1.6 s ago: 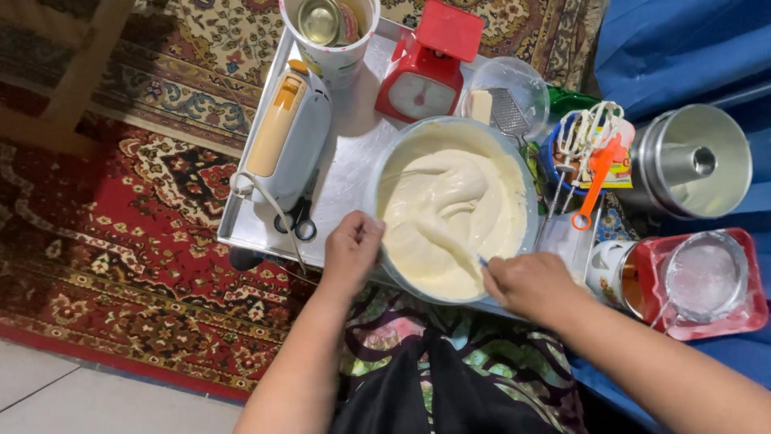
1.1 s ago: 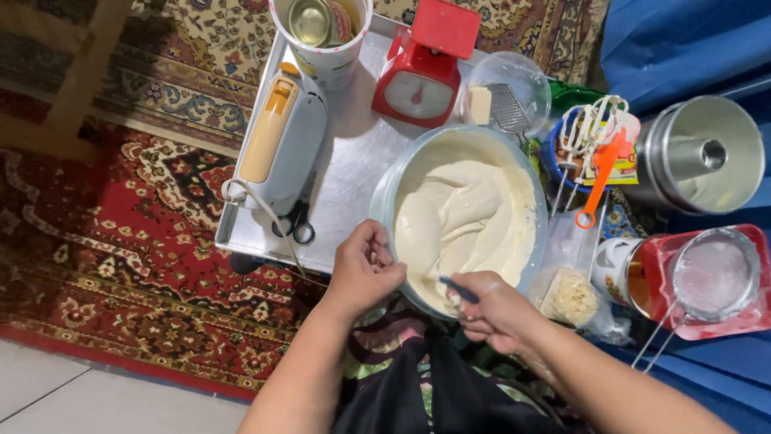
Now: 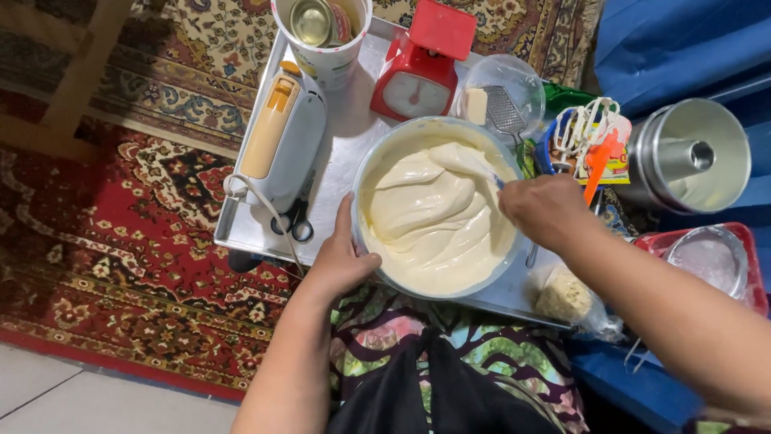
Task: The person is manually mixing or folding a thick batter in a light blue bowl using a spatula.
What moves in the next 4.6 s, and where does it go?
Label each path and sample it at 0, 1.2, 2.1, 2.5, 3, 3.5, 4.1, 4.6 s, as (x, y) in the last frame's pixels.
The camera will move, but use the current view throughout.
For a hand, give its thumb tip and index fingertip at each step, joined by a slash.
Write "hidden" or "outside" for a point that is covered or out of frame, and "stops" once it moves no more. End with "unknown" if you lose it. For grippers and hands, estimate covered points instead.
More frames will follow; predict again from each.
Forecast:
light blue mixing bowl: (438, 209) (441, 214) (439, 211) (437, 211) (442, 211) (450, 222) stops
blue-handled spatula: (488, 175) (509, 217) (435, 267) (485, 208) (502, 199) (503, 276) (445, 287) (468, 244)
left hand: (378, 262)/(350, 198) (372, 251)/(354, 188) (368, 254)/(349, 193) (374, 257)/(344, 189) (372, 248)/(358, 189) (392, 260)/(374, 198) (388, 264)/(373, 198) (380, 258)/(364, 197)
right hand: (516, 193)/(527, 203) (528, 235)/(538, 254) (440, 269)/(446, 290) (517, 207)/(528, 234) (527, 222)/(531, 233) (521, 282)/(536, 308) (458, 291)/(462, 312) (490, 246)/(493, 265)

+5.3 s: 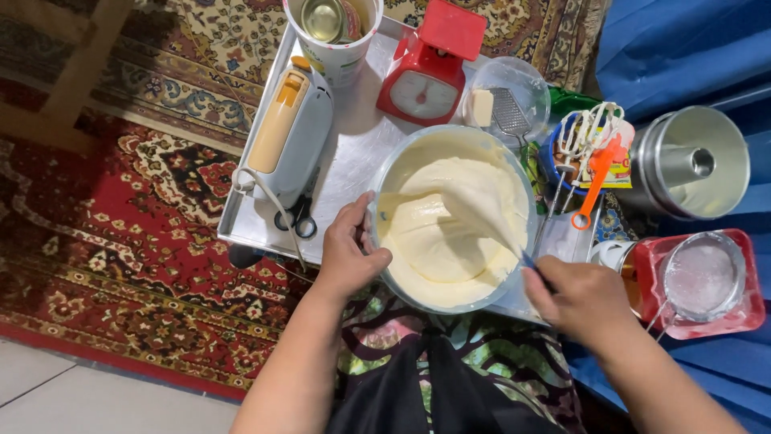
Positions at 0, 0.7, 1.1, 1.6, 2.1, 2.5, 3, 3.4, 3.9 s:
blue-handled spatula: (508, 240) (446, 295) (459, 227) (507, 220) (434, 180) (448, 261) (420, 202) (426, 242) (533, 213)
left hand: (381, 248)/(373, 192) (389, 260)/(376, 195) (385, 253)/(368, 196) (366, 212)/(367, 200) stops
right hand: (528, 275)/(541, 280) (458, 296)/(472, 319) (478, 230)/(479, 247) (526, 250)/(551, 261) (449, 187)/(462, 193) (471, 270)/(479, 277) (446, 199)/(457, 214) (444, 244)/(457, 262) (610, 220)/(607, 241)

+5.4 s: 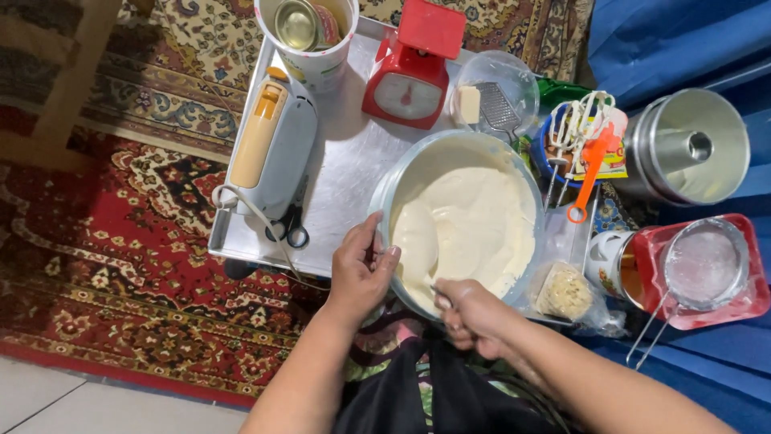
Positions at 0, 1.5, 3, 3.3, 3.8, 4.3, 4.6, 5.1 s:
blue-handled spatula: (431, 285) (433, 289) (435, 279) (482, 223) (508, 232) (463, 192) (428, 238) (464, 209)
left hand: (395, 250)/(380, 213) (391, 247)/(376, 213) (384, 240)/(371, 211) (375, 235)/(364, 212) (376, 258)/(362, 246) (376, 261)/(363, 234) stops
right hand: (437, 279)/(446, 307) (444, 289)/(449, 310) (440, 268)/(455, 302) (504, 226)/(504, 244) (527, 263)/(540, 266) (477, 209)/(493, 223) (458, 249)/(461, 257) (507, 214)/(513, 229)

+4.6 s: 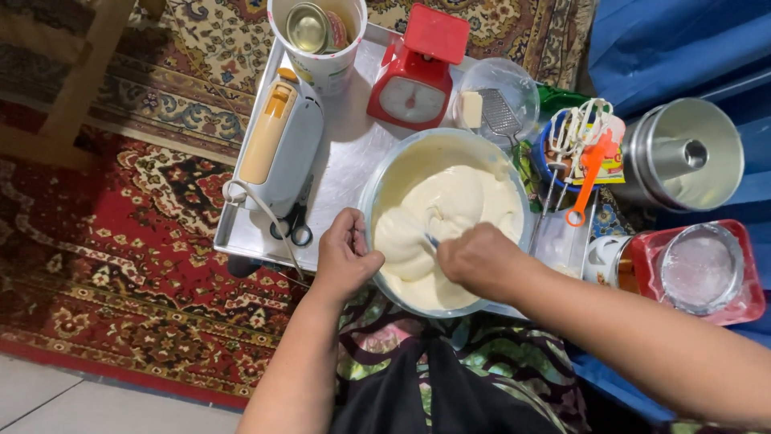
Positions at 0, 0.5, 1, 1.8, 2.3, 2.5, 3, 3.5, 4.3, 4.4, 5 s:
light blue mixing bowl: (447, 222) (446, 224) (448, 226) (457, 223) (451, 219) (446, 218) (437, 205) (443, 216) (447, 223) stops
blue-handled spatula: (429, 239) (466, 209) (519, 216) (431, 301) (499, 238) (513, 265) (468, 215) (449, 171) (517, 221) (508, 221) (461, 302)
left hand: (374, 256)/(363, 231) (374, 259)/(364, 234) (376, 260)/(368, 233) (392, 267)/(381, 244) (373, 255)/(363, 217) (381, 289)/(368, 259) (374, 250)/(349, 208) (376, 258)/(362, 203) (370, 249)/(359, 198) (367, 249)/(356, 199) (370, 228)/(360, 198)
right hand: (458, 250)/(462, 258) (507, 215)/(513, 230) (524, 235)/(538, 240) (431, 293)/(445, 326) (526, 244)/(526, 262) (541, 267)/(540, 294) (512, 236)/(513, 239) (489, 176)/(471, 164) (538, 243)/(544, 250) (533, 233)/(543, 241) (465, 304)/(481, 318)

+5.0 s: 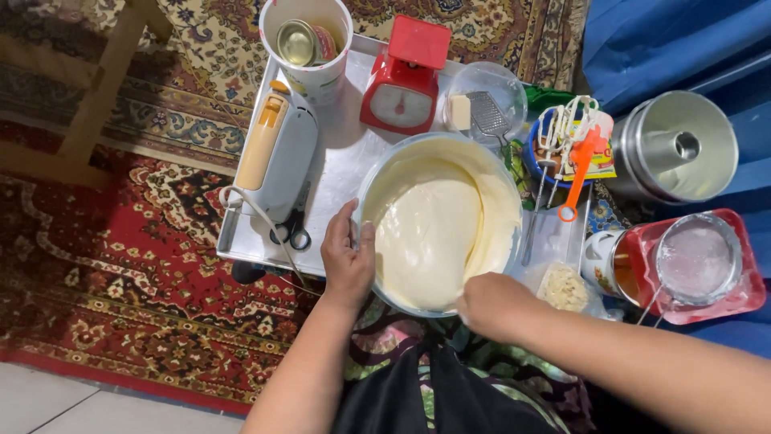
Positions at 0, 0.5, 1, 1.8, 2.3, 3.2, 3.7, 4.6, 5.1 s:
blue-handled spatula: (458, 300) (459, 224) (498, 202) (450, 297) (499, 214) (443, 303) (466, 228) (445, 264) (455, 294)
left hand: (364, 229)/(354, 200) (361, 222)/(349, 199) (364, 224)/(350, 201) (369, 225)/(356, 202) (369, 226)/(352, 202) (381, 232)/(362, 207) (378, 230)/(360, 205) (378, 229)/(359, 204) (386, 233)/(367, 207)
right hand: (461, 301)/(479, 315) (474, 223)/(485, 237) (510, 219)/(537, 228) (462, 310)/(472, 314) (523, 217)/(529, 243) (452, 312)/(472, 318) (481, 227)/(486, 243) (462, 279)/(473, 275) (458, 298)/(480, 308)

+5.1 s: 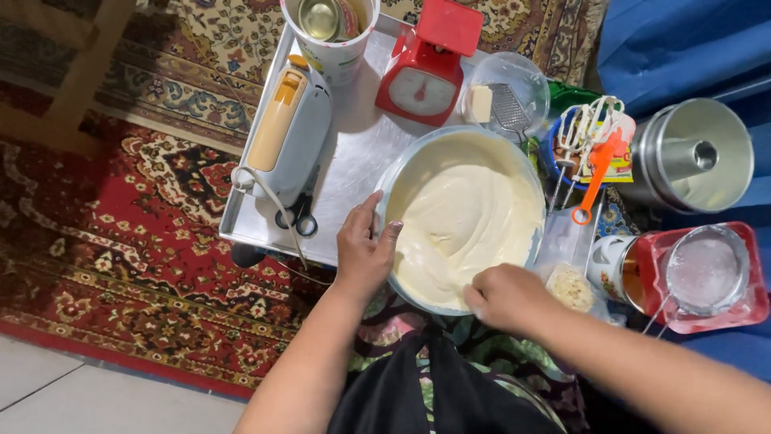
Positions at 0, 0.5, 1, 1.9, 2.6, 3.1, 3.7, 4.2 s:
blue-handled spatula: (460, 291) (486, 236) (532, 252) (497, 248) (435, 242) (530, 231) (495, 215) (492, 167)
left hand: (397, 224)/(378, 195) (391, 220)/(372, 194) (390, 221)/(371, 193) (397, 225)/(374, 196) (390, 219)/(373, 194) (363, 209)/(359, 188) (376, 216)/(364, 198) (402, 230)/(381, 199)
right hand: (464, 294)/(484, 306) (508, 239)/(505, 255) (558, 279)/(566, 294) (532, 277)/(535, 287) (444, 237)/(446, 259) (550, 243)/(547, 266) (514, 238)/(533, 248) (517, 172)/(518, 173)

